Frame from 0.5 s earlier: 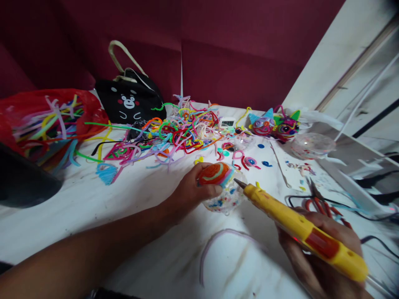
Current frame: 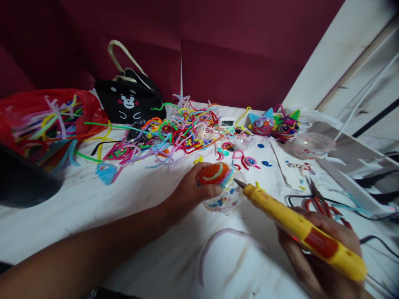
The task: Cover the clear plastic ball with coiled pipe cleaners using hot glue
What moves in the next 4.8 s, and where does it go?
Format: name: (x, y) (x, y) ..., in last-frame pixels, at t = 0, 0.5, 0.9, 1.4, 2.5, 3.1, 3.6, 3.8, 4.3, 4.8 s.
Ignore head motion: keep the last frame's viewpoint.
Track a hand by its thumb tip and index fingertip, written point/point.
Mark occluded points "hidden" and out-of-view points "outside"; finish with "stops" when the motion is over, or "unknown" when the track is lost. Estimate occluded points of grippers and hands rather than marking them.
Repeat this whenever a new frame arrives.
clear plastic ball with orange coil: (219, 185) (220, 185) (212, 169) (213, 173) (215, 173) (223, 191) (226, 203) (226, 204) (226, 205) (223, 207)
yellow hot glue gun: hidden (303, 218) (276, 197) (298, 209) (259, 215) stops
lilac pipe cleaner: (221, 231) (221, 231) (221, 231) (221, 231) (208, 263) (276, 226) (253, 206) (252, 206) (248, 205) (244, 208)
left hand: (224, 190)/(218, 172) (223, 190)/(218, 171) (213, 170)/(206, 157) (217, 179)/(211, 162) (216, 178)/(213, 159) (223, 197)/(222, 170) (227, 212)/(232, 183) (228, 213)/(233, 184) (228, 211)/(235, 182) (235, 220)/(235, 187)

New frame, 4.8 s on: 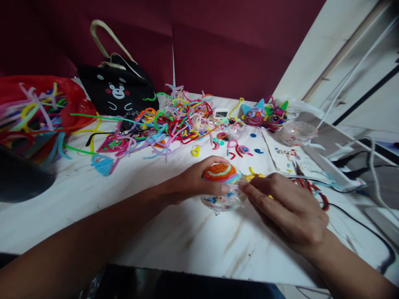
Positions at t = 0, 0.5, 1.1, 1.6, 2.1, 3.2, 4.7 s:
clear plastic ball with orange coil: (223, 185) (223, 186) (227, 190) (229, 195) (230, 199) (229, 198) (227, 188)
lilac pipe cleaner: (240, 186) (243, 185) (253, 185) (255, 190) (253, 195) (247, 198) (249, 201)
left hand: (234, 193)/(232, 169) (230, 195)/(229, 169) (231, 203)/(232, 170) (232, 214)/(237, 176) (234, 218)/(240, 176) (232, 214)/(238, 179) (220, 209)/(230, 159)
right hand: (254, 200)/(241, 191) (250, 190)/(245, 188) (250, 187)/(250, 188) (247, 201)/(252, 195) (249, 204)/(253, 182) (248, 197)/(241, 176) (248, 199)/(240, 167)

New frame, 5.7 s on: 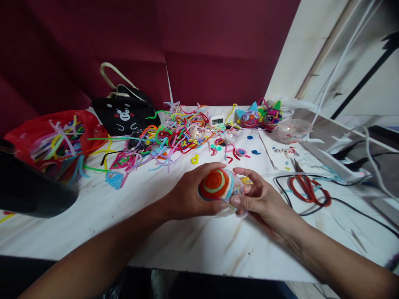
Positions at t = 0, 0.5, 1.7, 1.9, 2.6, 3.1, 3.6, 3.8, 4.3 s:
clear plastic ball with orange coil: (221, 190) (217, 188) (219, 191) (216, 185) (203, 167) (198, 163) (203, 169) (210, 180) (213, 188)
yellow hot glue gun: (247, 181) (247, 181) (247, 181) (247, 181) (252, 186) (252, 179) (299, 148) (307, 156) (292, 185)
lilac pipe cleaner: (239, 198) (235, 198) (243, 196) (243, 189) (222, 165) (219, 158) (227, 165) (238, 181) (235, 192)
left hand: (228, 208)/(226, 167) (217, 200)/(224, 169) (218, 204)/(226, 176) (214, 196)/(221, 170) (208, 175)/(204, 150) (203, 171)/(199, 146) (208, 181)/(206, 152) (212, 192)/(216, 162) (214, 198)/(222, 171)
right hand: (232, 203)/(234, 172) (233, 196)/(236, 175) (235, 197)/(238, 197) (243, 191)/(242, 190) (261, 199)/(266, 199) (262, 185)/(262, 190) (287, 167)/(293, 159) (284, 177)/(294, 166) (284, 204)/(287, 186)

